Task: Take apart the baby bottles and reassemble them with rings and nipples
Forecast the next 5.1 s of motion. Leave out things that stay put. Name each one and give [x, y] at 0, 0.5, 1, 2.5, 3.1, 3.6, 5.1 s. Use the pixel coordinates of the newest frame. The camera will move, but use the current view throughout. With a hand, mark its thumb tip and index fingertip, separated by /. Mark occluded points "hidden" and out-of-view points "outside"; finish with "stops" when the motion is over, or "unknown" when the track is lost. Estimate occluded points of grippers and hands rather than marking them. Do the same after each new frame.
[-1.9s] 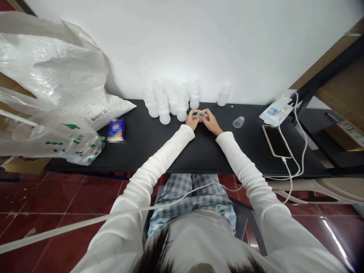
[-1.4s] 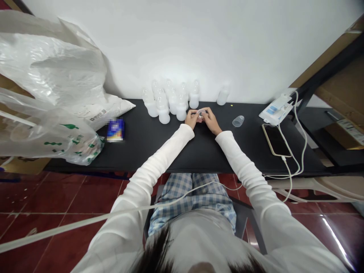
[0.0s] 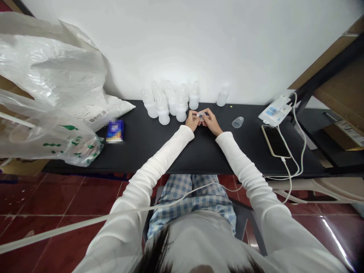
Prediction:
translucent baby bottle: [223, 97] [223, 97] [223, 97] [222, 96] [204, 114] [204, 115] hidden
translucent screw ring: [201, 115] [201, 114] [201, 115] [202, 116] [192, 109] [206, 113] [211, 113]
clear silicone nipple: [201, 118] [201, 116] [201, 116] [201, 113] [192, 107] [206, 111] [216, 114]
left hand: [201, 116]/[197, 114] [200, 117]/[196, 114] [203, 116]/[196, 115] [200, 114]/[196, 114] [191, 111]/[189, 108] [200, 117]/[201, 111] unknown
right hand: [200, 114]/[201, 115] [199, 114]/[200, 113] [199, 114]/[200, 114] [216, 100]/[224, 99] [199, 120]/[208, 107] [202, 116]/[203, 111] [210, 120]/[212, 109]

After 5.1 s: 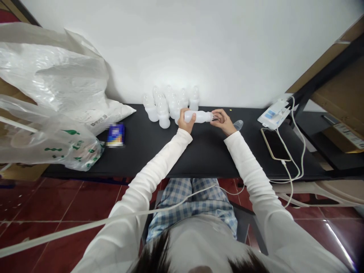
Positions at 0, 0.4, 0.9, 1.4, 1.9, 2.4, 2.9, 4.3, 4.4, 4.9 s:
translucent screw ring: [210, 117] [211, 120] [209, 122] stops
clear dome cap: [238, 125] [238, 125] [238, 125] [238, 125] [238, 125] [238, 125] [238, 125] [238, 125] [238, 125] [226, 121]
right hand: [210, 123]/[212, 113] [213, 115]/[212, 124] [211, 117]/[208, 125] [209, 117]/[207, 128] [209, 120]/[204, 115] [209, 116]/[206, 129] [205, 124]/[204, 122] [207, 122]/[203, 122] [207, 122]/[203, 123] [234, 120]/[238, 117]

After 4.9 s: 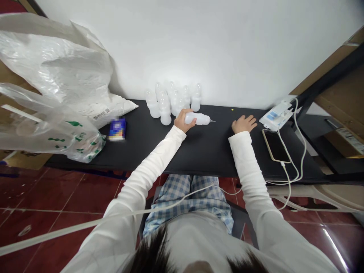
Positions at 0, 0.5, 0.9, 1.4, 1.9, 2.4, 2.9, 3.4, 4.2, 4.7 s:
translucent baby bottle: [196, 119] [192, 115] [194, 118] [193, 121] [192, 117] [195, 120] [197, 114] [207, 119] [190, 109] [190, 109]
translucent screw ring: [208, 120] [205, 116] [207, 119] [206, 122] [205, 119] [208, 121] [210, 111] [210, 113] [191, 101] [191, 101]
clear silicone nipple: [212, 121] [210, 116] [211, 119] hidden hidden hidden hidden [212, 109] [191, 96] [191, 96]
clear dome cap: [227, 121] [217, 116] [212, 120] [211, 121] [209, 118] [212, 121] [216, 110] [212, 107] [191, 94] [191, 94]
left hand: [197, 118]/[191, 111] [191, 113]/[186, 108] [192, 114]/[189, 112] [191, 118]/[188, 113] [189, 114]/[187, 112] [193, 119]/[190, 113] [197, 121]/[191, 111] [199, 130]/[201, 119] [191, 126]/[194, 129] [191, 125]/[194, 128]
right hand: [236, 120]/[239, 117] [226, 108]/[218, 112] [216, 116]/[212, 115] [213, 114]/[209, 119] [208, 111]/[206, 114] [213, 114]/[211, 121] [215, 106]/[210, 114] [202, 117]/[214, 106] [204, 119]/[202, 116] [204, 121]/[202, 116]

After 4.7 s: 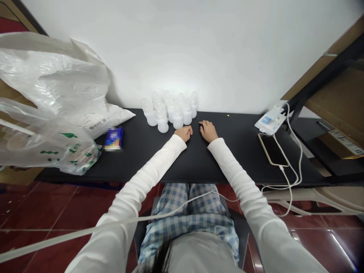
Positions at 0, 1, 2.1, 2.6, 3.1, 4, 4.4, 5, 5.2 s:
translucent baby bottle: [177, 121] [178, 119] [194, 128] [193, 130] [194, 132] [214, 118] [214, 112] stops
translucent screw ring: [177, 114] [178, 113] [204, 125] [205, 126] [206, 128] [225, 125] [221, 123] [203, 126] [204, 127]
clear silicone nipple: [177, 108] [178, 108] [208, 123] [209, 125] [210, 126] [227, 125] [224, 124] [215, 124] [211, 125]
clear dome cap: [177, 107] [178, 106] [209, 122] [210, 125] [212, 125] [229, 124] [226, 124] [207, 126] [207, 127]
left hand: [188, 132]/[192, 135] [184, 120]/[171, 111] [198, 130]/[196, 124] [196, 129]/[194, 125] [196, 125]/[196, 128] [217, 124]/[211, 116] [215, 117]/[211, 112] [205, 126]/[203, 130] [207, 126]/[203, 130]
right hand: [201, 127]/[199, 123] [201, 127]/[199, 123] [207, 117]/[208, 122] [207, 115]/[205, 124] [213, 119]/[213, 120] [231, 117]/[236, 117] [228, 118]/[230, 118] [205, 117]/[205, 124] [207, 117]/[208, 127]

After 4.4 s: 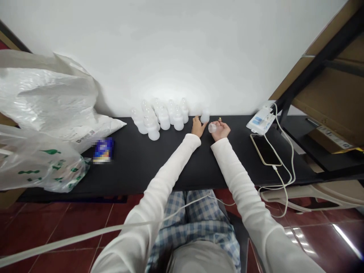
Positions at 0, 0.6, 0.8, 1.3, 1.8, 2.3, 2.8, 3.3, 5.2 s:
translucent screw ring: [212, 127] [195, 131] [196, 132] [190, 132] [186, 133] [192, 131] [185, 130] [184, 133] [193, 129]
clear silicone nipple: [215, 127] [206, 129] [202, 129] [194, 131] [191, 132] [195, 131] [190, 130] [188, 132] hidden
clear dome cap: [217, 127] [198, 131] [199, 132] [195, 130] [192, 131] [195, 130] [192, 130] [189, 132] [196, 129]
left hand: [207, 121]/[203, 116] [197, 130]/[196, 134] [198, 131]/[195, 135] [190, 126]/[187, 133] unknown
right hand: [220, 121]/[222, 121] [196, 122]/[197, 129] [198, 121]/[201, 131] [190, 126]/[195, 131] [186, 130]/[188, 129] [195, 122]/[199, 130] [186, 129]/[192, 129] [188, 136]/[184, 133] [194, 124]/[196, 128]

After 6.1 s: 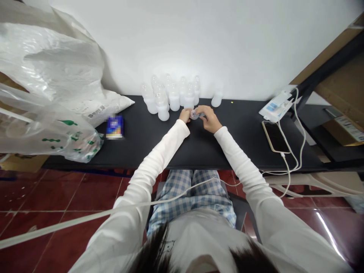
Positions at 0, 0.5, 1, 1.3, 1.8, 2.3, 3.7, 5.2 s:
clear silicone nipple: [197, 114] [199, 116] [200, 113] [200, 113] [200, 113] [203, 112] [202, 116] [205, 114]
clear dome cap: [199, 114] [201, 116] [210, 108] [222, 109] [220, 112] stops
left hand: [195, 107]/[192, 111] [195, 109]/[195, 114] [193, 107]/[193, 112] [193, 108]/[193, 113] [193, 107]/[195, 111] [199, 106]/[201, 107] [199, 104]/[200, 117] [191, 116]/[190, 114]
right hand: [200, 116]/[195, 113] [200, 114]/[198, 114] [204, 108]/[210, 104] [216, 109]/[220, 107] [199, 115]/[198, 111] [200, 110]/[203, 109] [198, 117]/[198, 116] [219, 112]/[220, 106]

